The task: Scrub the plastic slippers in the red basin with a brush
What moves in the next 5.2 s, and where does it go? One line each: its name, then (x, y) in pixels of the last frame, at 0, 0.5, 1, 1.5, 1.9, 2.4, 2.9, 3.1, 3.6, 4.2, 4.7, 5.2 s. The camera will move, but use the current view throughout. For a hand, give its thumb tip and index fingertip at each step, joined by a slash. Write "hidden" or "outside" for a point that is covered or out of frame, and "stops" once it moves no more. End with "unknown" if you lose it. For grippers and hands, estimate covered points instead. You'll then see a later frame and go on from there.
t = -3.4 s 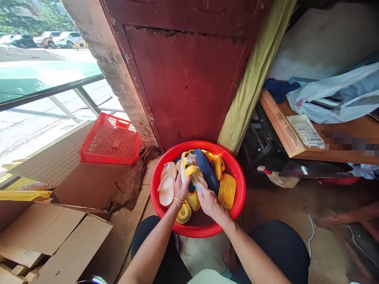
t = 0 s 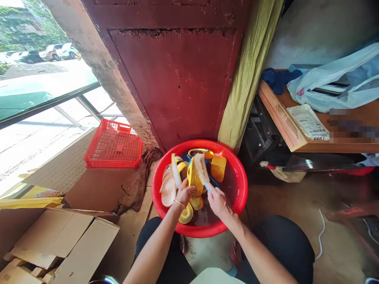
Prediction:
scrub brush with blue handle: (204, 175) (200, 163) (208, 170) (220, 163) (205, 185) (195, 164) (213, 191) (203, 173) (216, 173) (208, 180) (218, 185) (217, 189)
right hand: (210, 194)/(205, 185) (207, 180)/(205, 172) (214, 186)/(212, 178) (224, 182)/(223, 171) (209, 207)/(208, 193) (205, 182)/(202, 173) (226, 214)/(220, 202) (214, 190)/(210, 180) (223, 192)/(219, 183) (220, 198)/(216, 187) (227, 207)/(225, 196) (225, 208)/(223, 198)

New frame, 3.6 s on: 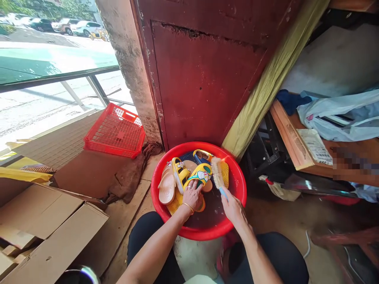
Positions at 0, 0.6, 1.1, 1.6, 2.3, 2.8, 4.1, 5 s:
scrub brush with blue handle: (219, 178) (211, 184) (220, 191) (218, 194) (214, 183) (204, 191) (200, 188) (224, 194)
yellow cartoon slipper with teal insole: (200, 177) (200, 176) (201, 180) (204, 178) (209, 179) (196, 167) (189, 170) (176, 163)
left hand: (201, 196)/(204, 185) (203, 198)/(207, 191) (205, 208)/(207, 191) (199, 189)/(198, 185) (198, 190)/(198, 185) (191, 181)/(190, 179) (192, 179)/(194, 180) (186, 172)/(184, 166)
right hand: (224, 198)/(221, 188) (221, 203)/(217, 192) (227, 213)/(225, 202) (224, 214)/(222, 203) (221, 209)/(218, 196) (213, 216)/(209, 201) (209, 196)/(206, 198) (239, 208)/(231, 203)

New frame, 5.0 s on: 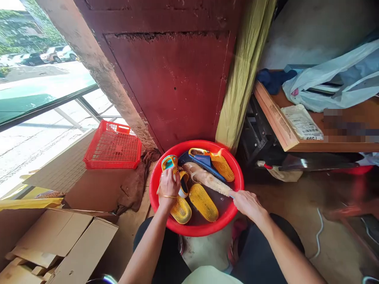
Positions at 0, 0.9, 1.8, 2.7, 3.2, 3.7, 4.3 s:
scrub brush with blue handle: (220, 188) (212, 182) (218, 198) (202, 192) (201, 202) (200, 212) (193, 172)
beige plastic sandal: (196, 172) (196, 172) (203, 188) (194, 189) (188, 184) (182, 179) (189, 182)
left hand: (178, 174)/(176, 168) (196, 175)/(196, 177) (203, 172)/(201, 174) (195, 191)/(196, 189) unknown
right hand: (236, 199)/(229, 195) (228, 195)/(222, 188) (230, 205)/(223, 202) (206, 198)/(202, 195) (208, 215)/(204, 204) (213, 230)/(206, 216) (205, 193)/(201, 181)

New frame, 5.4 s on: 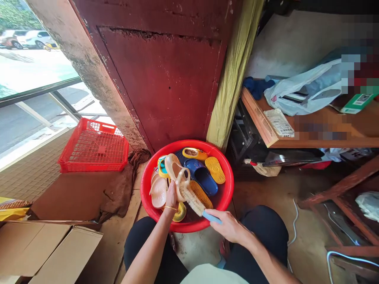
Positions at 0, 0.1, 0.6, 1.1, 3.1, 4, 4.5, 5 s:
scrub brush with blue handle: (198, 207) (211, 205) (188, 166) (205, 161) (203, 165) (191, 178) (199, 178) (209, 174)
beige plastic sandal: (177, 175) (181, 175) (178, 168) (175, 160) (199, 181) stops
blue plastic slipper: (202, 176) (202, 176) (202, 176) (202, 176) (185, 169) (189, 170) (191, 170) (190, 175)
left hand: (175, 181)/(178, 177) (175, 177)/(179, 173) (174, 171)/(182, 169) (176, 170)/(170, 163) (178, 165)/(192, 166) unknown
right hand: (213, 221)/(203, 210) (226, 219)/(217, 209) (201, 183)/(196, 172) (211, 174)/(211, 169) (200, 173)/(201, 173) (195, 186)/(189, 179) (199, 184)/(194, 174) (217, 184)/(212, 180)

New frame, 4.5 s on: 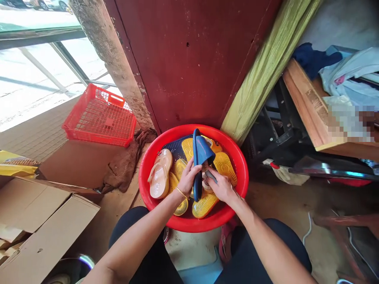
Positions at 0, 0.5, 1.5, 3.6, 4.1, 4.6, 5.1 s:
scrub brush with blue handle: (208, 173) (219, 169) (203, 159) (202, 163) (210, 152) (221, 149) (225, 158)
blue plastic slipper: (200, 162) (198, 168) (194, 177) hidden (191, 175) (194, 163) (179, 161)
right hand: (208, 180)/(203, 167) (228, 183)/(222, 176) (214, 176)/(209, 165) (214, 184)/(208, 170) (220, 173)/(218, 160) (228, 170)/(227, 157) (224, 174)/(226, 166)

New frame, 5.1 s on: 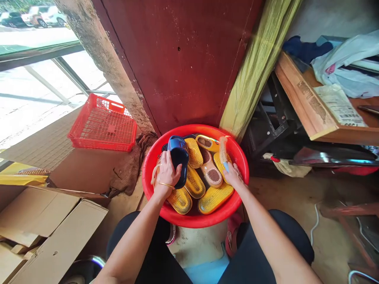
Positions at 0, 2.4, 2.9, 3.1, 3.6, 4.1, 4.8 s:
scrub brush with blue handle: (224, 155) (209, 151) (191, 178) (196, 171) (202, 173) (220, 165) (217, 166)
yellow cartoon slipper with teal insole: (220, 164) (193, 164) (177, 156) (185, 156) (167, 151) (171, 155) (171, 155)
left hand: (180, 165)/(170, 151) (195, 173)/(195, 163) (173, 153)/(182, 154) (184, 156)/(185, 153) (156, 150)/(162, 149) (191, 172)/(191, 162) (212, 202)/(207, 194)
right hand: (225, 171)/(226, 163) (219, 169)/(216, 159) (206, 198)/(199, 181) (204, 187)/(200, 170) (216, 191)/(211, 178) (223, 181)/(222, 179) (215, 181)/(217, 180)

